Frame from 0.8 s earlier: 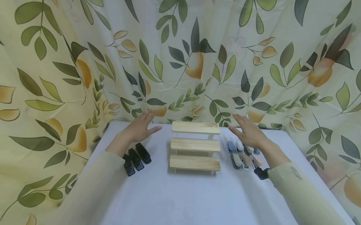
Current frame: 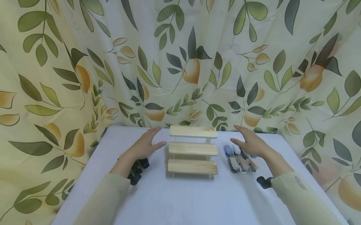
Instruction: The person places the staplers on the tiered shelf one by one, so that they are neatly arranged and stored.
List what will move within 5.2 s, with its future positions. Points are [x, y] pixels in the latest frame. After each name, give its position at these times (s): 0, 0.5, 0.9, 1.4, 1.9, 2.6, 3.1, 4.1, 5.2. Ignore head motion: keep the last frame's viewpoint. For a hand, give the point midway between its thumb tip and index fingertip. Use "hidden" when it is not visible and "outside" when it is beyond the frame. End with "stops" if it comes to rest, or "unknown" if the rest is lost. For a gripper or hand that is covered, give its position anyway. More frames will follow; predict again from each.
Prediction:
small blue stapler: [228, 151] [228, 151] [228, 151] [228, 151] [228, 151] [228, 149] [228, 149] [228, 145] [227, 133]
left hand: [170, 135] [175, 145] [178, 152] [181, 161] [181, 165] stops
right hand: [237, 132] [239, 136] [238, 142] [235, 144] [233, 147] [232, 149] [232, 150] [231, 145] [230, 133]

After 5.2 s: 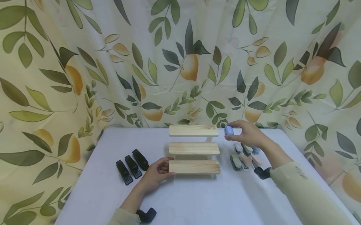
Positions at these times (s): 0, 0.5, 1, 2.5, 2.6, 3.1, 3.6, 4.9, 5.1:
small blue stapler: [229, 131] [224, 128] [218, 125] [200, 122] [198, 122] [192, 122] [185, 124] [176, 125] [176, 126]
right hand: [232, 131] [227, 128] [221, 125] [203, 123] [202, 123] [195, 123] [188, 124] [179, 125] [179, 125]

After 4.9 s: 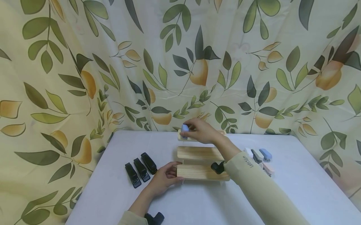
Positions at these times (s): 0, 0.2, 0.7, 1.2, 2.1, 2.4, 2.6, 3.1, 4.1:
right hand: [187, 129] [187, 129] [187, 130] [186, 130] [186, 129] [189, 129] [191, 129] [200, 127] [220, 129]

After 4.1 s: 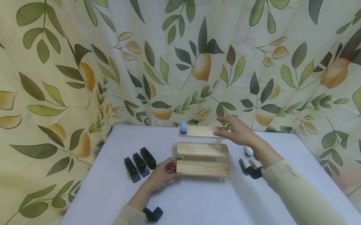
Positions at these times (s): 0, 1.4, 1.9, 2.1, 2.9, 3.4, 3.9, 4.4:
right hand: [221, 126] [244, 139] [248, 146] [249, 148] [253, 150] stops

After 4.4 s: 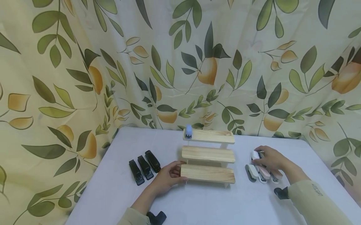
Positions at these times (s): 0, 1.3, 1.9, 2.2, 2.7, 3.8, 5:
small white stapler: [255, 156] [256, 153] [255, 150] [255, 148] [253, 144] [246, 137] [228, 133]
right hand: [259, 156] [259, 154] [258, 151] [258, 149] [256, 145] [248, 139] [232, 134]

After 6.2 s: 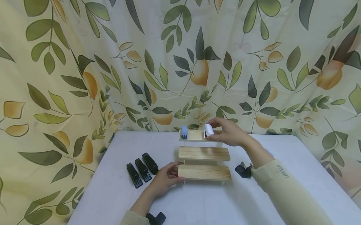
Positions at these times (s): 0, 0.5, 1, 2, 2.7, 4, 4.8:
small white stapler: [208, 131] [203, 131] [198, 131] [195, 131] stops
right hand: [213, 132] [207, 132] [203, 132] [200, 132] [200, 132] [209, 131] [221, 131]

